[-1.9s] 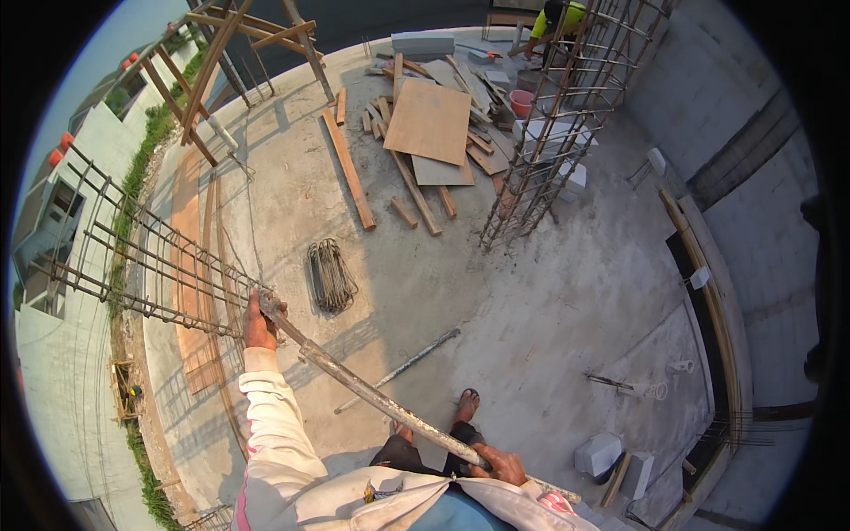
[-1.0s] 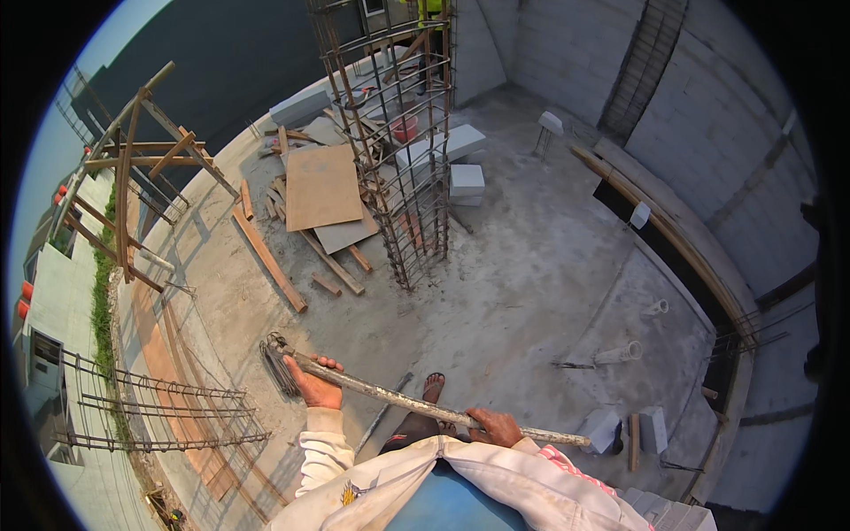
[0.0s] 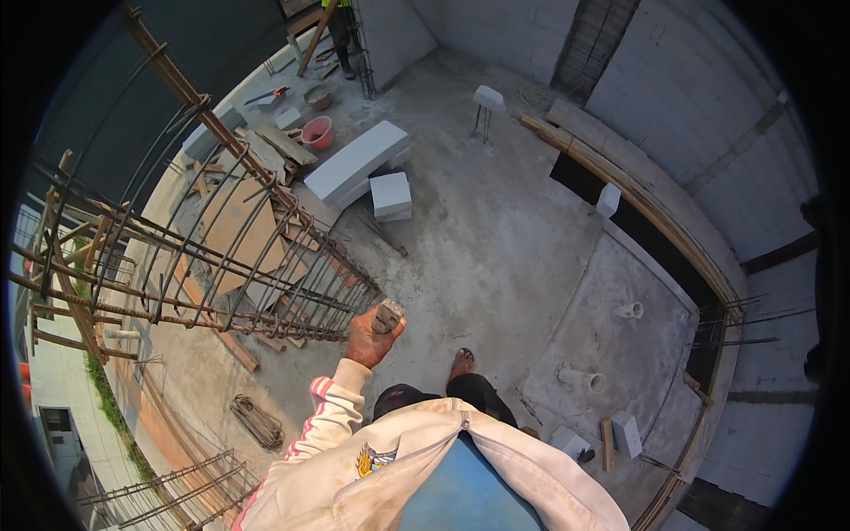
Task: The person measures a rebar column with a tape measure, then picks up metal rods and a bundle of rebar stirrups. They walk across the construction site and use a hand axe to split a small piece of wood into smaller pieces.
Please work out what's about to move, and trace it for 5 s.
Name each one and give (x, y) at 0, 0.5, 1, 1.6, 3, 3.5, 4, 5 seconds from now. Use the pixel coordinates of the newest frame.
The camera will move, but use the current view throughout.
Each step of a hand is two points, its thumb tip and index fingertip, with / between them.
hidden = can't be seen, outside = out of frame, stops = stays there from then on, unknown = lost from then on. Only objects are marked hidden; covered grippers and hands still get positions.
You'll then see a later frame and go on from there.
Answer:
long metal rebar bending bar: (386, 320) (385, 230) (397, 117) (399, 83) (345, 41) (303, 52) (280, 56) (245, 52)
left hand: (403, 322)/(394, 321) (404, 230)/(399, 241) (409, 117)/(403, 125) (405, 80)/(403, 85) (351, 37)/(351, 41) (312, 46)/(313, 48) (285, 50)/(285, 54) (252, 48)/(252, 50)
right hand: (514, 434)/(514, 435) (556, 267)/(557, 267) (548, 233)/(548, 233) (522, 99)/(523, 101) (366, 49)/(365, 54) (350, 58)/(354, 60) (322, 61)/(324, 63) (313, 55)/(315, 56)

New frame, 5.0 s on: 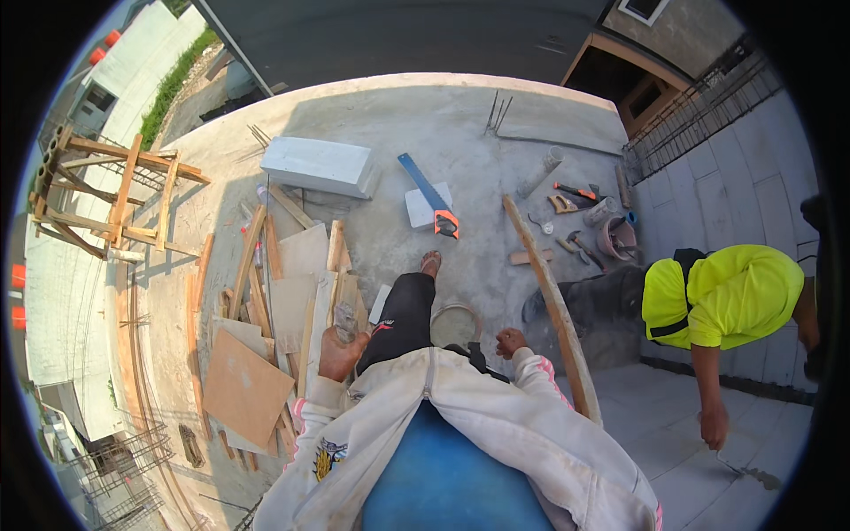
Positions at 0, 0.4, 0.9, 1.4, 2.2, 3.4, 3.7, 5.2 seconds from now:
long metal rebar bending bar: (344, 325) (383, 245) (405, 138) (467, 102) (507, 55) hidden hidden (544, 54)
hand axe with orange and black handle: (575, 191) (575, 191) (575, 191) (575, 191) (575, 191) (575, 191) (580, 197) (582, 55)
left hand: (362, 337)/(359, 344) (397, 256)/(390, 259) (418, 148)/(409, 150) (477, 112)/(469, 112) (515, 67)/(509, 61) (502, 93)/(499, 89) (506, 99)/(501, 95) (550, 55)/(544, 53)
right hand: (495, 337)/(495, 340) (509, 297)/(509, 300) (519, 283)/(518, 285) (542, 213)/(540, 216) (560, 192)/(558, 194) (559, 197)/(563, 208) (558, 200)/(563, 210) (579, 65)/(581, 68)

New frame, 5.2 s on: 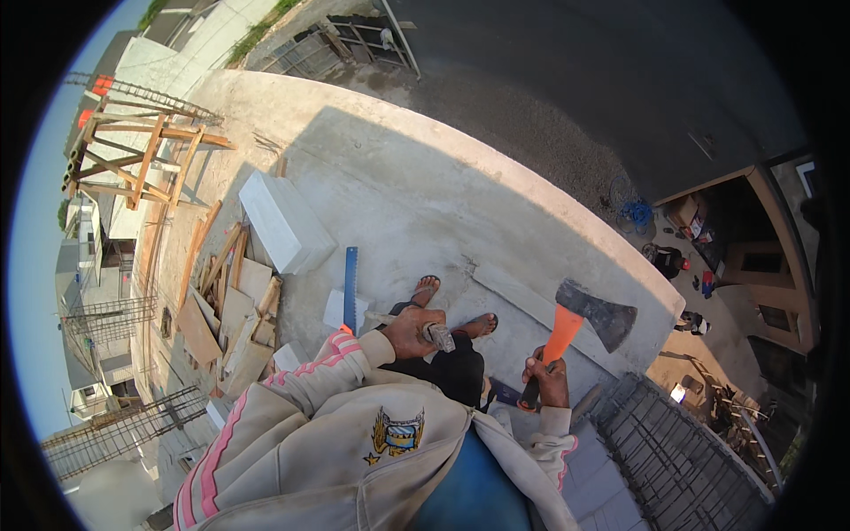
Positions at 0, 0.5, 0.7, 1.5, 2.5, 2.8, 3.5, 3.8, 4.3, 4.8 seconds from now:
long metal rebar bending bar: (433, 335) (346, 300) (312, 291) (251, 300) (249, 358) (260, 364) (229, 351) (218, 353) (209, 356) (185, 367)
hand axe with orange and black handle: (555, 348) (479, 301) (487, 296) (435, 223) (345, 209) (333, 211) (361, 186) (327, 191) (291, 221) (235, 238)
left hand: (446, 341)/(433, 334) (353, 304)/(347, 298) (321, 296)/(317, 291) (253, 294)/(253, 300) (246, 341)/(249, 350) (257, 350)/(261, 360) (229, 332)/(231, 341) (217, 335)/(220, 342) (210, 344)/(213, 350) (186, 357)/(187, 363)
right hand: (526, 360)/(532, 362) (472, 326)/(483, 327) (485, 322)/(499, 320) (452, 244)/(461, 235) (367, 211)/(371, 201) (354, 215)/(356, 204) (382, 192)/(386, 183) (347, 192)/(351, 183) (307, 227)/(311, 218) (247, 242)/(251, 232)

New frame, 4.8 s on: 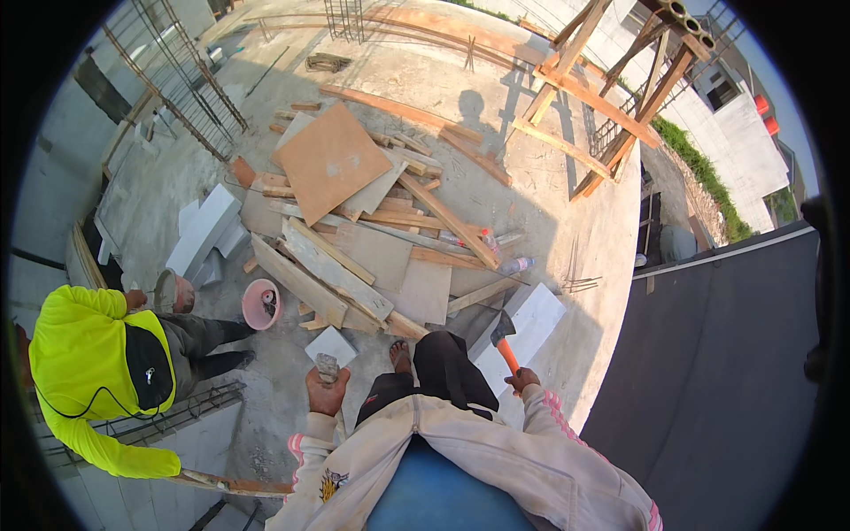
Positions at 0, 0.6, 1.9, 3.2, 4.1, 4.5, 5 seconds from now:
long metal rebar bending bar: (325, 369) (328, 243) outside (358, 11) (334, 94) (328, 103) hidden
hand axe with orange and black handle: (510, 358) hidden (477, 31) (371, 10) (342, 54) (316, 56) (305, 54)
short reddish wood block: (413, 143) (413, 143) (413, 143) (413, 143) (413, 143) (413, 143) (306, 126)
left hand: (345, 369)/(339, 381) (351, 285)/(345, 290) (422, 25)/(415, 29) (356, 22)/(355, 25) (339, 101)/(337, 106) (334, 111)/(333, 118) (307, 105)/(300, 113)
right hand: (505, 380)/(514, 380) (520, 318)/(527, 321) (470, 36)/(476, 38) (374, 10)/(378, 12) (341, 56)/(346, 56) (315, 57)/(320, 59) (306, 57)/(307, 60)

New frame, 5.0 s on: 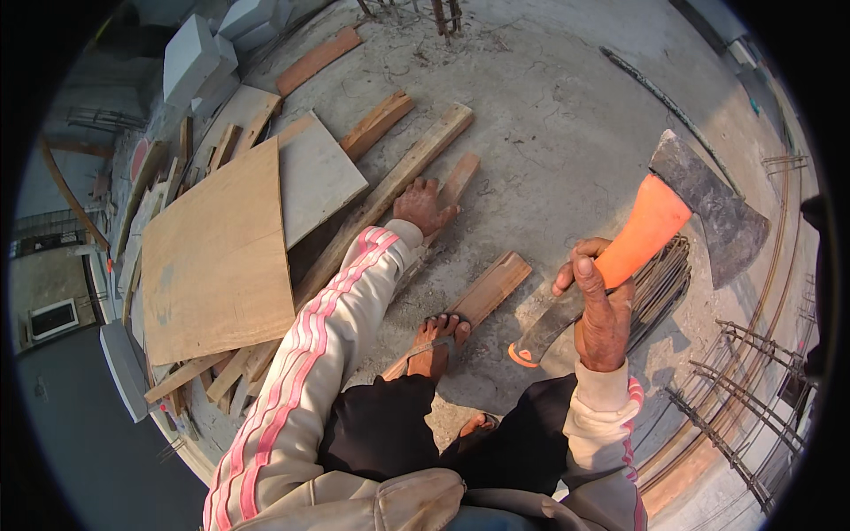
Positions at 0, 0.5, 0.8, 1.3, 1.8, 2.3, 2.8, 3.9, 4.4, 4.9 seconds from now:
hand axe with orange and black handle: (624, 255) (656, 288) (605, 266) (546, 245) (600, 229) (549, 247) (651, 208) (637, 237) (738, 293) (680, 217)
short reddish wood block: (450, 194) (479, 194) (487, 204) (487, 205) (492, 205) (491, 207) (492, 197) (563, 123) (713, 23) (579, 70)
left hand: (456, 208)/(435, 183) (477, 212)/(476, 184) (492, 219)/(479, 191) (492, 229)/(474, 198) (491, 230)/(477, 199) (483, 227)/(479, 197) (483, 216)/(475, 193) (412, 178)/(399, 164) (408, 182)/(401, 172) (416, 188)/(412, 179)
right hand: (587, 259)/(581, 254) (638, 297)/(629, 274) (586, 263)/(590, 254) (531, 252)/(540, 247) (572, 239)/(583, 225) (530, 258)/(545, 257) (616, 223)/(625, 215) (608, 225)/(622, 228) (699, 256)/(695, 251) (629, 219)/(639, 218)

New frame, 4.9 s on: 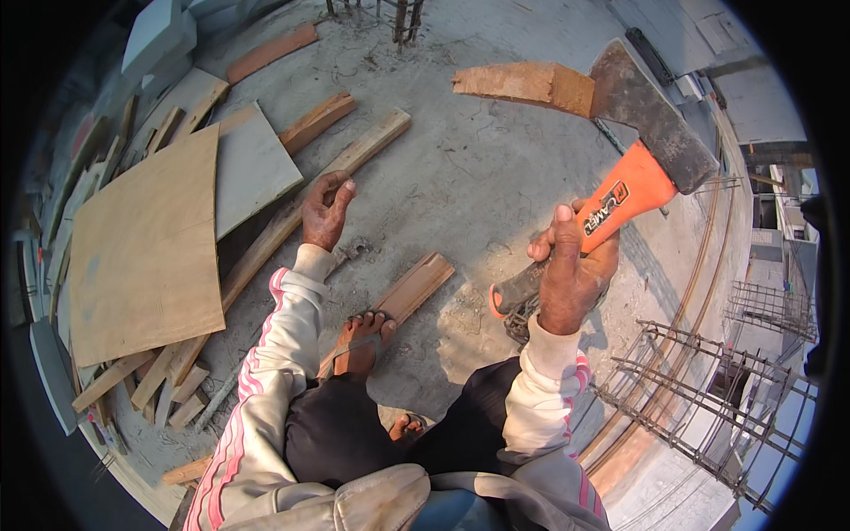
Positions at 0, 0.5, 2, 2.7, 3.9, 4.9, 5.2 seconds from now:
hand axe with orange and black handle: (604, 215) (515, 218) (537, 225) (506, 301) (498, 332) (508, 312) (753, 386)
short reddish wood block: (527, 86) (473, 169) (505, 180) (484, 243) (467, 274) (479, 242) hidden
left hand: (351, 185)/(347, 176) (364, 176)/(360, 168) (367, 184)/(361, 176) (339, 178)/(337, 173) (303, 155)/(306, 154) (349, 170)/(350, 166) (320, 168)/(321, 166)
right hand: (557, 215)/(566, 216) (493, 211)/(501, 215) (518, 218)/(525, 225) (485, 294)/(488, 303) (506, 335)/(509, 339) (487, 314)/(490, 315) unknown

